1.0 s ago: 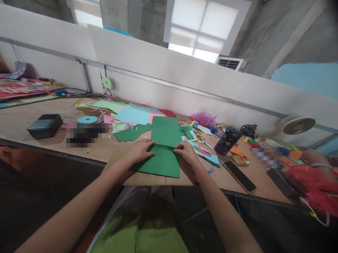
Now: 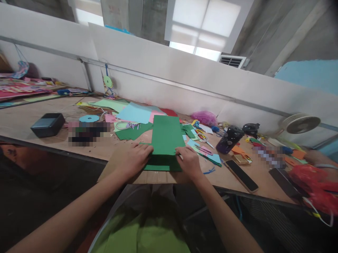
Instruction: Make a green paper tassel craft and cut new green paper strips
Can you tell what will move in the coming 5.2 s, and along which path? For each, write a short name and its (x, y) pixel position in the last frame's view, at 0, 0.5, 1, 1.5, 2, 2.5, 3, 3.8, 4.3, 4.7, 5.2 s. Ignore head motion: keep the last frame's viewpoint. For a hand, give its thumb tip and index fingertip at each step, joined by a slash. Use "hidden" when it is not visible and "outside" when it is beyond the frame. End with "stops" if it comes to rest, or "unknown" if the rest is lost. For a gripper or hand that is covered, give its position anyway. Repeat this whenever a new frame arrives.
green paper piece: (165, 149) (163, 160) (163, 163) (163, 165) (163, 166) (164, 165) (164, 166) (165, 165) (164, 164) stops
left hand: (149, 154)/(151, 154) (142, 164)/(152, 160) (149, 171)/(156, 162) (150, 172)/(156, 164) (150, 173)/(155, 165) (153, 171)/(155, 167) (155, 170)/(156, 166) (164, 180)/(168, 166) unknown
right hand: (179, 155)/(176, 156) (180, 164)/(176, 166) (178, 168)/(175, 169) (179, 169)/(176, 171) (180, 170)/(176, 172) (181, 172)/(175, 172) (181, 172)/(176, 172) (182, 175)/(175, 172) (176, 172)/(173, 169) (156, 175)/(156, 159) (168, 172)/(168, 160)

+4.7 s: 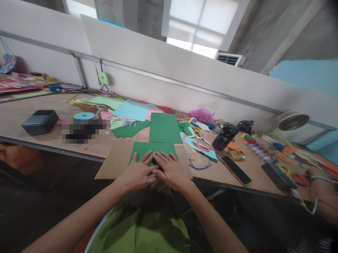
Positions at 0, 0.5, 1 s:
right hand: (153, 171)/(154, 155) (166, 168)/(165, 156) (167, 170)/(167, 157)

